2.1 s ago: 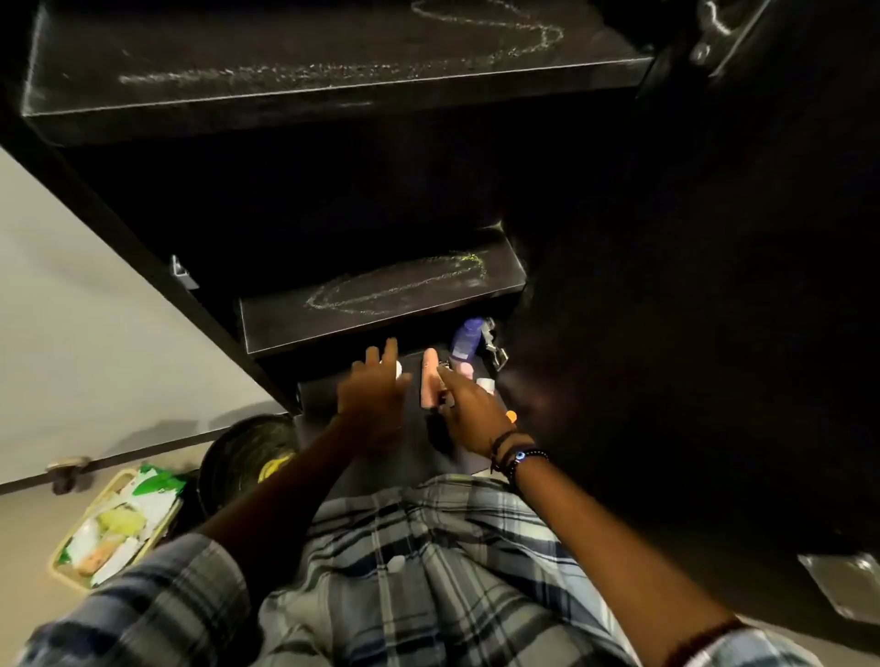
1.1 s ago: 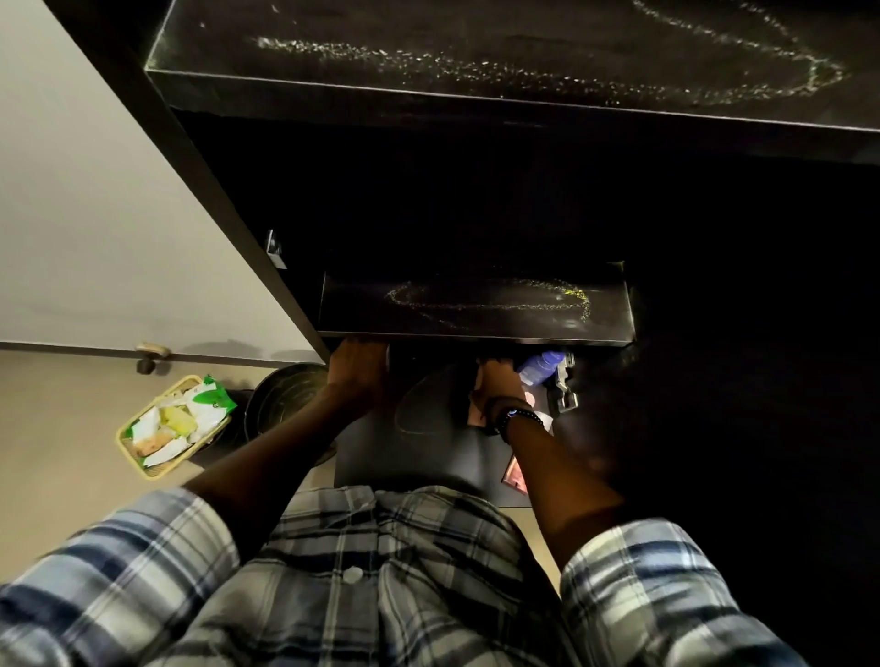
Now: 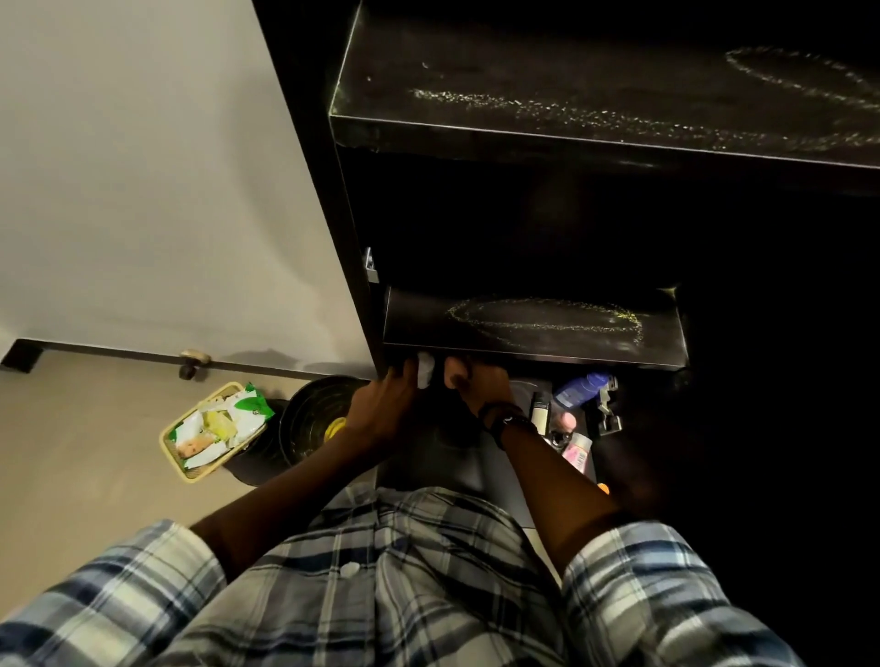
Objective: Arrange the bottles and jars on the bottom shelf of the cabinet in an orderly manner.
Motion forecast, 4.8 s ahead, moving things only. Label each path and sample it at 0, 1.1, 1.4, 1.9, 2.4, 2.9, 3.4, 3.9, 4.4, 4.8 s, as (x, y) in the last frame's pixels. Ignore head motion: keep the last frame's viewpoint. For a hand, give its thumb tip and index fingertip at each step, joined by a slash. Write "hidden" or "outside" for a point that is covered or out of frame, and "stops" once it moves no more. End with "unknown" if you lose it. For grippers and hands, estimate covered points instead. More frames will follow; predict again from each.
small white-capped bottle: hidden (493, 418) (439, 402) (423, 400) (415, 396) stops
small black-capped bottle: (540, 414) (540, 414) (540, 414) (540, 414) (540, 414) (435, 401) stops
dark bottle with red label: hidden hidden hidden hidden hidden (509, 388) (526, 392) (499, 415) (477, 447) (406, 424)
small pink-lidded jar: (565, 422) (565, 422) (565, 422) (565, 422) (565, 422) (565, 422) (565, 422) (565, 422) (565, 422) (517, 424)
right hand: (457, 369)/(465, 376) (489, 423)/(491, 421) (443, 405)/(443, 398) (564, 446)/(549, 427) (567, 441)/(551, 418) (446, 401)/(438, 399) (490, 409)/(486, 384) (496, 425)/(501, 412) (491, 484)/(494, 451) (565, 428)/(557, 421)

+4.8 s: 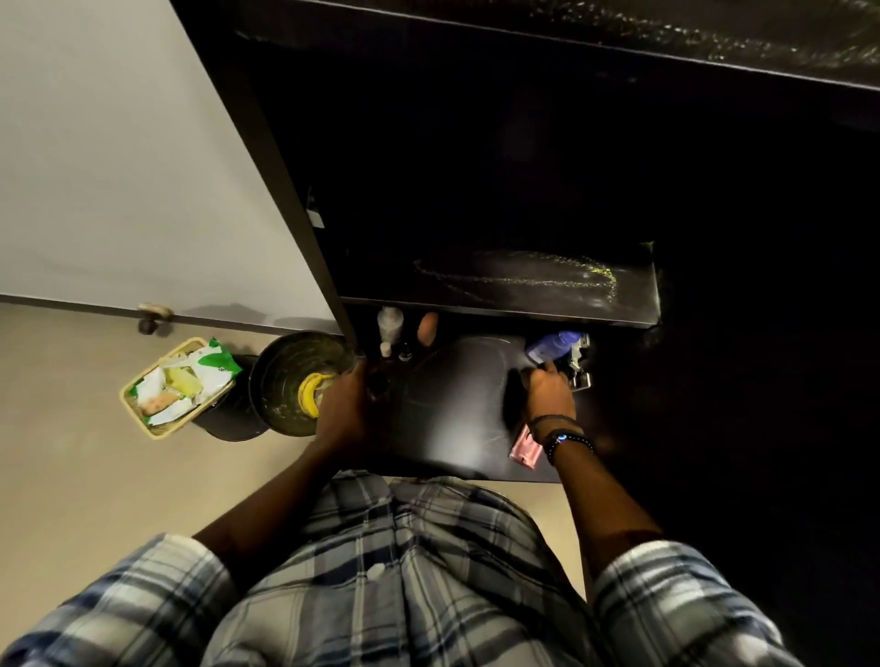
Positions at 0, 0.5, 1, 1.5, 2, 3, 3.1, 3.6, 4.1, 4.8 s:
small pink-lidded jar: (488, 381) (422, 383) (407, 374) stops
slim orange-capped tube: (564, 445) (564, 445) (564, 445) (564, 445) (558, 452) (406, 426) (395, 423) (370, 410) (369, 413) (377, 416)
clear pink bottle: (528, 444) (528, 444) (528, 444) (528, 444) (528, 444) (536, 420) (532, 420) (427, 446) (420, 431) (415, 426)
left hand: (391, 392)/(377, 369) (382, 378)/(373, 360) (379, 382)/(373, 362) (396, 392)/(384, 357) (434, 425)/(441, 415) (415, 435)/(412, 421) (405, 434)/(404, 421) (382, 424)/(376, 408) (378, 423)/(376, 409) (382, 419)/(374, 399)
right hand: (536, 385)/(529, 379) (425, 385)/(431, 393) (410, 376)/(408, 375) (465, 386)/(477, 371) (571, 449)/(569, 443) (523, 438)/(546, 443) (516, 437)/(531, 441) (422, 467)/(434, 462) (438, 428)/(448, 428) (547, 348)/(564, 339)

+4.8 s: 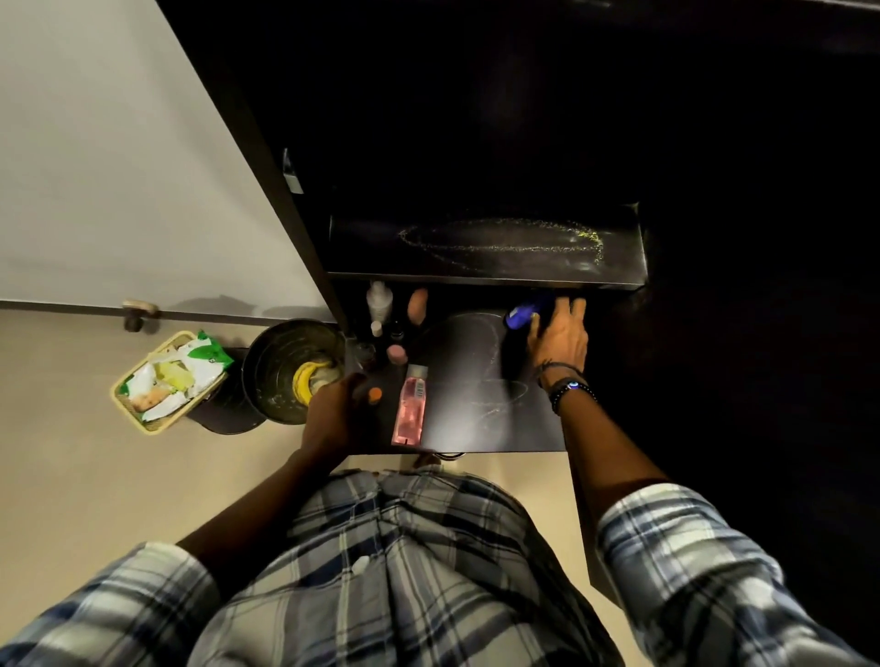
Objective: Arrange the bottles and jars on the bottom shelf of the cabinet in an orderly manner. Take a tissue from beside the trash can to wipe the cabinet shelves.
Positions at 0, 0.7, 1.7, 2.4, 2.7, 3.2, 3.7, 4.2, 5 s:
blue plastic bottle: (523, 315) (508, 322) (438, 325) (429, 332) stops
green and white wipes pack: (173, 377) (173, 377) (173, 377) (173, 377) (173, 377) (173, 377) (173, 377) (167, 372) (193, 383)
left hand: (376, 397)/(367, 378) (373, 405)/(359, 378) (359, 400)/(353, 374) (341, 400)/(343, 382) (300, 403)/(296, 383) (118, 421)/(113, 412) (106, 433)/(90, 423) (122, 442)/(113, 435) (154, 422)/(146, 416)
right hand: (537, 318)/(553, 309) (479, 339)/(530, 331) (431, 344)/(440, 331) (421, 362)/(437, 340) (414, 376)/(430, 377) (157, 423)/(179, 382) (158, 420)/(160, 384) (162, 398)/(168, 370) (185, 384)/(191, 373)

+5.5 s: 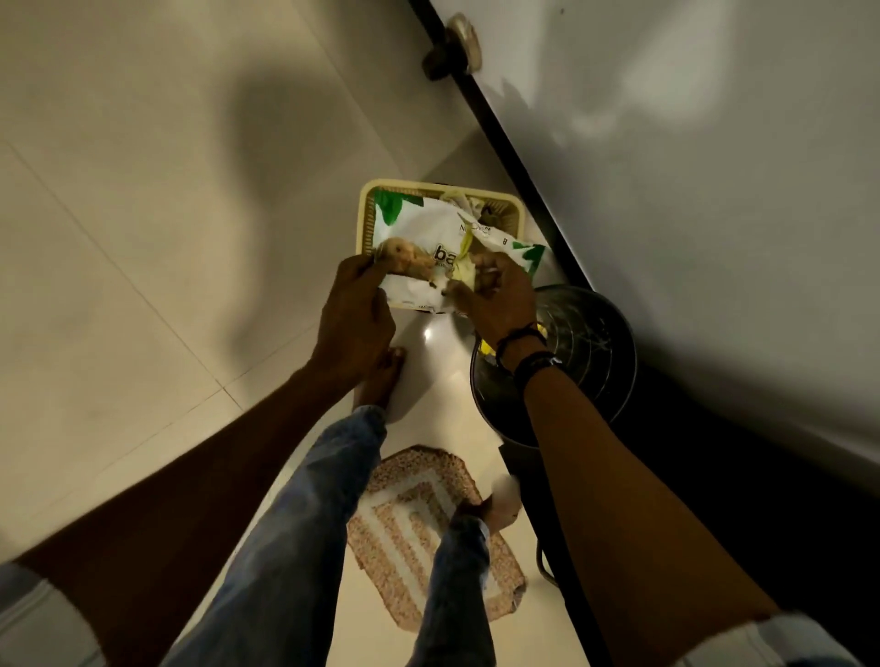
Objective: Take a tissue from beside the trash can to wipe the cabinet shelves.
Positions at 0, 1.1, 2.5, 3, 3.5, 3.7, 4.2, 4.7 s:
pale yellow wet wipe: (463, 272) (502, 331) hidden outside outside outside outside outside
left hand: (379, 294)/(390, 261) (431, 312)/(434, 271) unknown
right hand: (452, 286)/(472, 268) (520, 349)/(521, 323) unknown

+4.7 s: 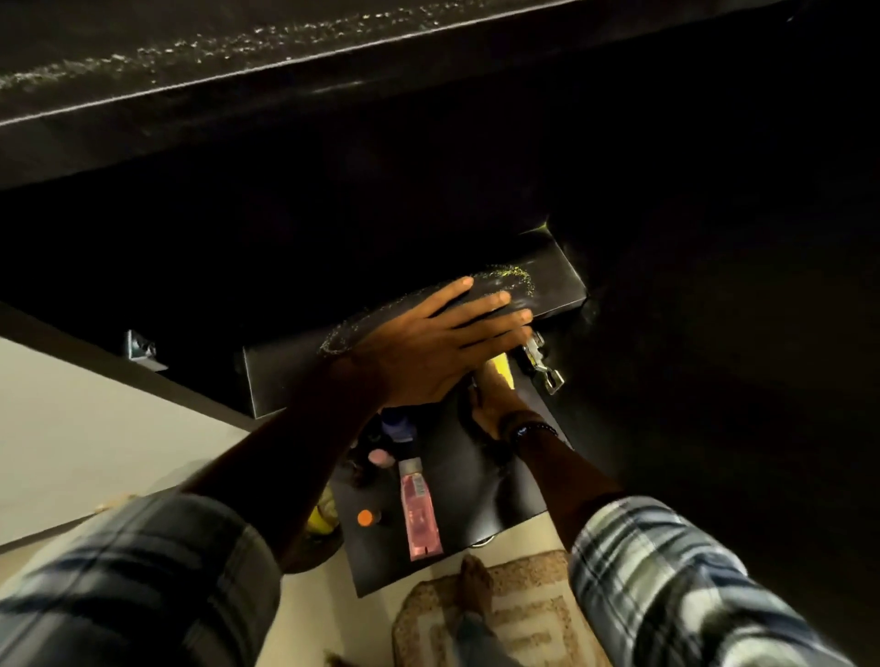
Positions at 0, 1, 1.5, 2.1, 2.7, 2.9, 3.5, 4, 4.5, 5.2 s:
pale yellow wet wipe: (500, 370) (517, 435) (474, 460) (457, 489) (476, 487) (543, 428) (501, 360) (502, 394) (465, 472) (513, 464)
left hand: (470, 362)/(523, 321) (461, 359)/(513, 319) (461, 362)/(515, 319) (468, 358)/(517, 319) (468, 356)/(516, 316) (466, 354)/(514, 313) (469, 348)/(504, 307) stops
right hand: (468, 386)/(473, 350) (502, 464)/(505, 443) (464, 502)/(457, 459) (425, 533)/(436, 514) (464, 526)/(469, 485) (534, 459)/(550, 423) (497, 391)/(501, 368) (496, 420)/(498, 395) (464, 522)/(454, 481) (504, 504)/(499, 473)

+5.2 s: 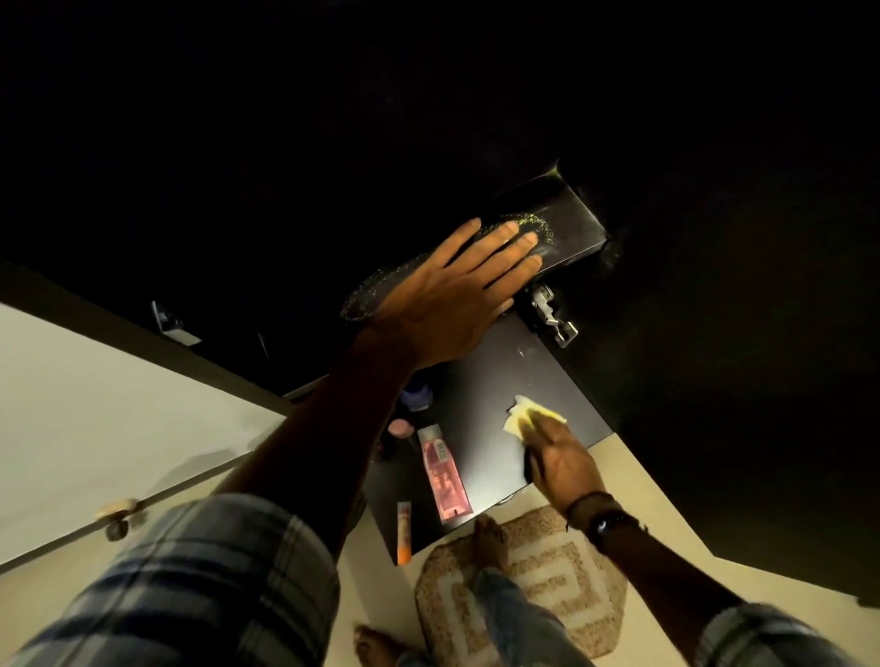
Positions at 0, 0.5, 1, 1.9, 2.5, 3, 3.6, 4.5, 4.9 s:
slim orange-capped tube: (403, 534) (403, 534) (403, 534) (395, 524) (375, 515) (384, 488) (422, 432) (538, 356) (534, 357)
blue plastic bottle: (415, 396) (415, 396) (415, 396) (415, 396) (415, 396) (415, 396) (436, 379) (566, 354) (562, 353)
pale yellow wet wipe: (531, 419) (479, 412) (506, 399) (401, 482) (356, 315) (360, 287) stops
left hand: (504, 299)/(529, 250) (502, 301)/(526, 249) (508, 307)/(531, 247) (398, 547)/(385, 535) (394, 515)/(382, 506) (398, 498)/(391, 479) (437, 442)/(424, 420) (538, 363)/(535, 352) (537, 367)/(526, 348)
right hand: (529, 457)/(520, 429) (497, 440)/(482, 415) (527, 421)/(512, 401) (425, 508)/(404, 488) (402, 351)/(380, 331) (451, 408)/(435, 391) (441, 388)/(438, 351) (571, 361)/(577, 328) (576, 371)/(584, 332)

